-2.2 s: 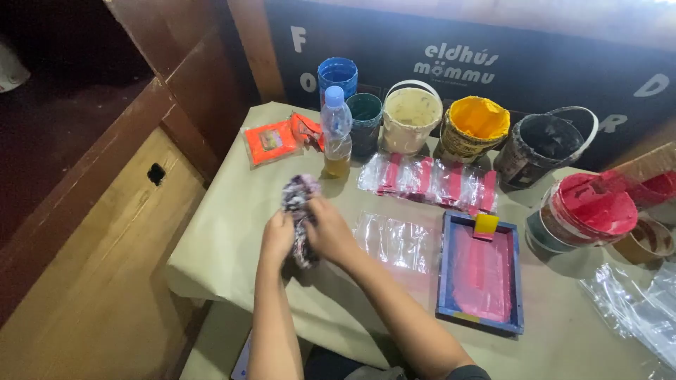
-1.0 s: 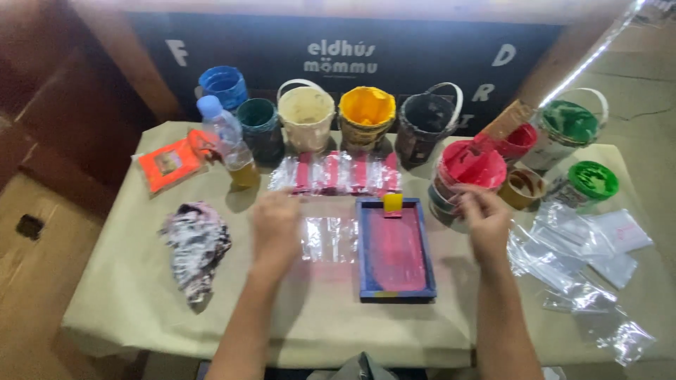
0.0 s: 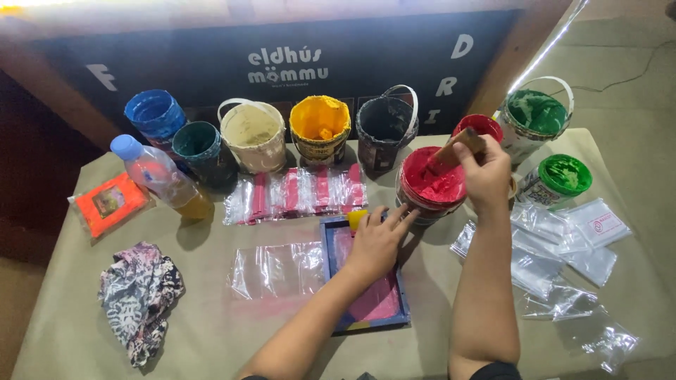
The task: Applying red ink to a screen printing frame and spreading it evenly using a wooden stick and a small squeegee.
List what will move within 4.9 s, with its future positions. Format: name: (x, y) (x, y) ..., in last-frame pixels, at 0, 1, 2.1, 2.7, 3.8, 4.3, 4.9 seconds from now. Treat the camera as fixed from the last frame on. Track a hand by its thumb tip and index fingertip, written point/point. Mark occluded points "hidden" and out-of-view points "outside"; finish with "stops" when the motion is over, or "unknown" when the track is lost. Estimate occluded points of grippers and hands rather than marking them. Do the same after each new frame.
wooden ink stick: (452, 152) (463, 170) (497, 175) (488, 178) (380, 211) (365, 218) (378, 220)
left hand: (396, 239)/(414, 212) (408, 243)/(418, 220) (382, 229)/(392, 205) (320, 247)/(328, 234) (316, 250)/(325, 241) stops
right hand: (454, 144)/(459, 141) (486, 152)/(482, 158) (569, 163)/(571, 165) (562, 163)/(557, 159) (403, 191)/(398, 179) (385, 205)/(375, 195) (400, 206)/(390, 194)

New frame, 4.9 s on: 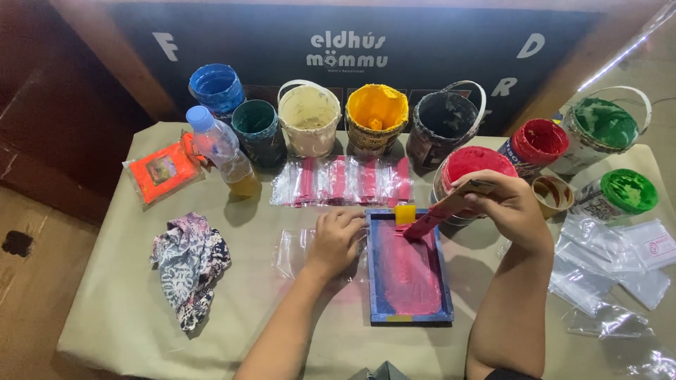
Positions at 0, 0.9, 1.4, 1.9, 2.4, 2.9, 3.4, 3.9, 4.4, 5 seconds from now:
wooden ink stick: (444, 209) (442, 208) (500, 201) (548, 192) (587, 174) (527, 169) (540, 172) stops
large bucket of red ink: (472, 177) (472, 177) (472, 177) (472, 177) (472, 177) (472, 177) (472, 177) (482, 181) (495, 175) (495, 175)
left hand: (360, 232)/(367, 225) (355, 234)/(365, 229) (358, 235)/(366, 227) (358, 235)/(366, 227) (362, 235)/(369, 225) (369, 238)/(370, 222) (375, 249)/(370, 218) (379, 253)/(375, 216) (381, 268)/(375, 218) (381, 270)/(376, 215)
right hand: (464, 198)/(455, 185) (458, 198)/(448, 183) (560, 183)/(551, 170) (635, 179)/(623, 166) (665, 184)/(665, 177) (556, 158)/(555, 154) (483, 191)/(471, 189) (447, 213)/(437, 203) (433, 210)/(420, 197) (412, 221)/(407, 216)

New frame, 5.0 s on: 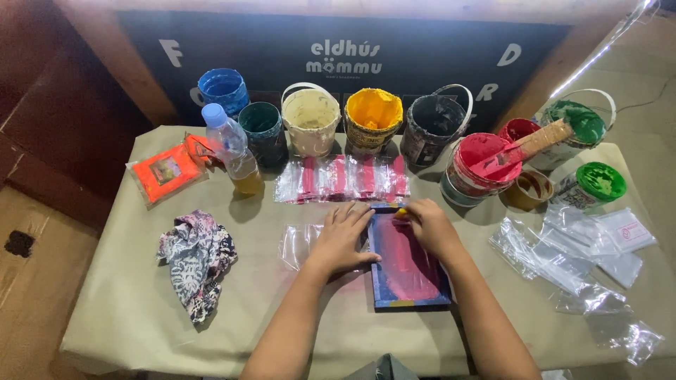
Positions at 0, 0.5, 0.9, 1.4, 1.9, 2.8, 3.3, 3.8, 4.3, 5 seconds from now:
small yellow squeegee: (401, 213) (401, 255) (406, 264) (401, 228) (407, 282) (420, 259) (412, 282) (404, 227) (405, 281) (414, 222)
right hand: (406, 217)/(402, 212) (413, 256)/(399, 249) (417, 265)/(404, 259) (411, 229)/(399, 225) (418, 284)/(407, 274) (432, 257)/(419, 253) (422, 293)/(414, 279) (412, 227)/(402, 221) (416, 283)/(406, 277) (424, 221)/(415, 219)

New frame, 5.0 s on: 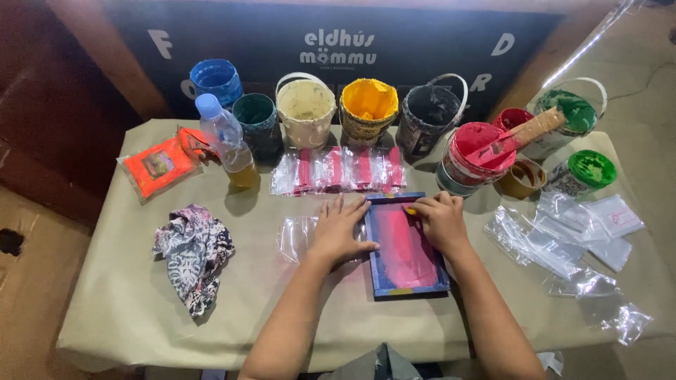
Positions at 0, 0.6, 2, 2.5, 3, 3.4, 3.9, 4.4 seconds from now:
small yellow squeegee: (410, 211) (424, 282) (420, 269) (405, 239) (400, 232) (409, 274) (406, 204) (412, 263)
right hand: (419, 210)/(411, 208) (435, 294)/(425, 273) (428, 280)/(422, 271) (404, 246)/(406, 243) (408, 235)/(401, 229) (419, 277)/(410, 271) (413, 206)/(406, 202) (424, 265)/(411, 259)

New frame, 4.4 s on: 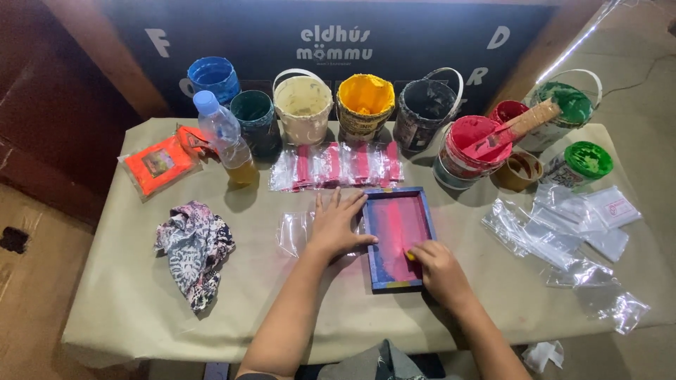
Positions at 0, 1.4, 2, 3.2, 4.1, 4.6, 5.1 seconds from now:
small yellow squeegee: (410, 255) (395, 259) (405, 214) (415, 224) (418, 274) (409, 195) (418, 245)
right hand: (422, 257)/(409, 252) (406, 260)/(390, 255) (410, 219)/(402, 210) (425, 228)/(413, 220) (430, 280)/(422, 268) (415, 195)/(412, 194) (429, 251)/(419, 243)

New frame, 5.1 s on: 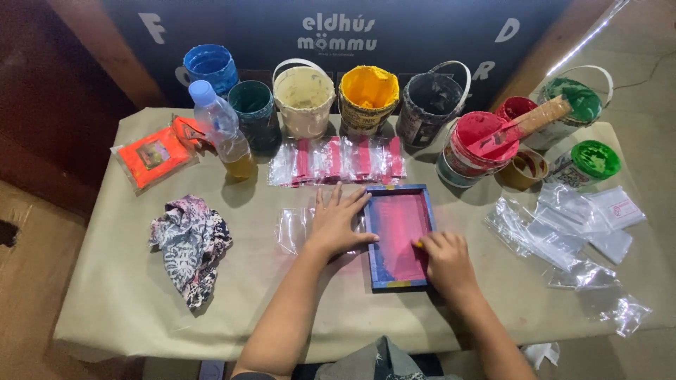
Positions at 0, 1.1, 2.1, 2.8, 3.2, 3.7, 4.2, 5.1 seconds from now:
small yellow squeegee: (418, 244) (399, 198) (413, 198) (414, 248) (417, 255) (395, 201) (402, 249) (383, 219)
right hand: (429, 250)/(419, 241) (409, 201)/(401, 196) (422, 200)/(415, 197) (424, 250)/(411, 243) (428, 260)/(416, 254) (407, 201)/(395, 198) (416, 250)/(401, 244) (393, 222)/(383, 216)

